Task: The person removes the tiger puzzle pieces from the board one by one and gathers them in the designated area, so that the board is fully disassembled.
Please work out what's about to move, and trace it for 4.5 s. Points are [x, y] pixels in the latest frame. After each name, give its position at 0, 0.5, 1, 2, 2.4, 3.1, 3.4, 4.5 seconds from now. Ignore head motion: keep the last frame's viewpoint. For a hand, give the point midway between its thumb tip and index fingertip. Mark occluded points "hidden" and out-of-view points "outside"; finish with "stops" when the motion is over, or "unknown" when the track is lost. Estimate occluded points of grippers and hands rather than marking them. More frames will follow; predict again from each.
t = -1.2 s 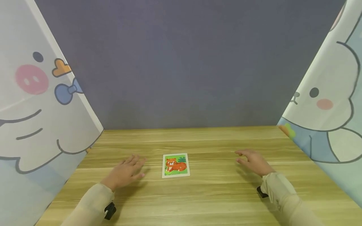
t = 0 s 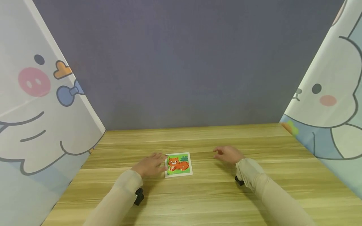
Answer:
left hand: [166, 165] [171, 167] [174, 169] [175, 172] [175, 172] [177, 174] stops
right hand: [214, 157] [206, 158] [201, 160] [186, 161] stops

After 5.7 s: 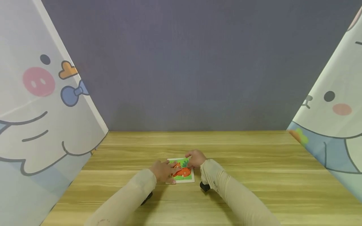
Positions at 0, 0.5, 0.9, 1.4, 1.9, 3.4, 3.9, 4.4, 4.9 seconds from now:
green puzzle piece with teal leaves: [186, 163] [185, 163] [186, 163] [186, 163] [192, 161] [212, 158] [217, 160] [223, 158] [228, 159]
right hand: [185, 165] [186, 166] [185, 165] [186, 166] [191, 164] [213, 161] [219, 161] [226, 158] [231, 161]

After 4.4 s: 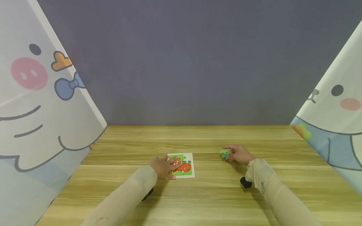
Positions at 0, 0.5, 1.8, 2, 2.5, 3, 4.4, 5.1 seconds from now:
green puzzle piece with teal leaves: [225, 154] [230, 156] [229, 160] [229, 161] [229, 161] [229, 162] hidden [230, 163]
right hand: [228, 155] [233, 157] [233, 161] [232, 162] [233, 161] [233, 160] [201, 162] [188, 164]

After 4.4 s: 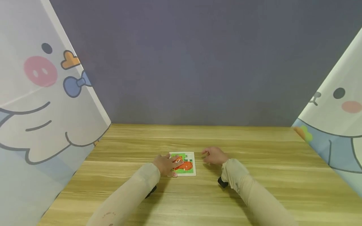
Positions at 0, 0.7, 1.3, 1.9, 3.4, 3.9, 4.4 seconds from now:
green puzzle piece with orange patch: [182, 156] [182, 156] [182, 156] [182, 156] [191, 154] [203, 154] [213, 156]
right hand: [202, 161] [189, 162] [187, 162] [185, 161] [197, 158] [209, 158] [224, 158]

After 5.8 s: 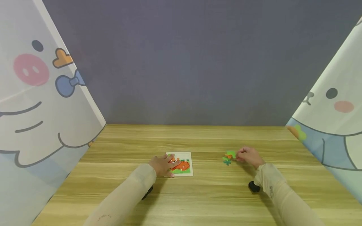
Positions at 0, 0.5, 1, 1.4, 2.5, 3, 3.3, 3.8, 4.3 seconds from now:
green puzzle piece with orange patch: [231, 155] [234, 158] [234, 159] [233, 159] [238, 158] [242, 159] [241, 160] hidden hidden
right hand: [239, 159] [241, 159] [241, 160] [240, 160] [245, 159] [248, 160] [248, 157] [224, 154] [211, 155]

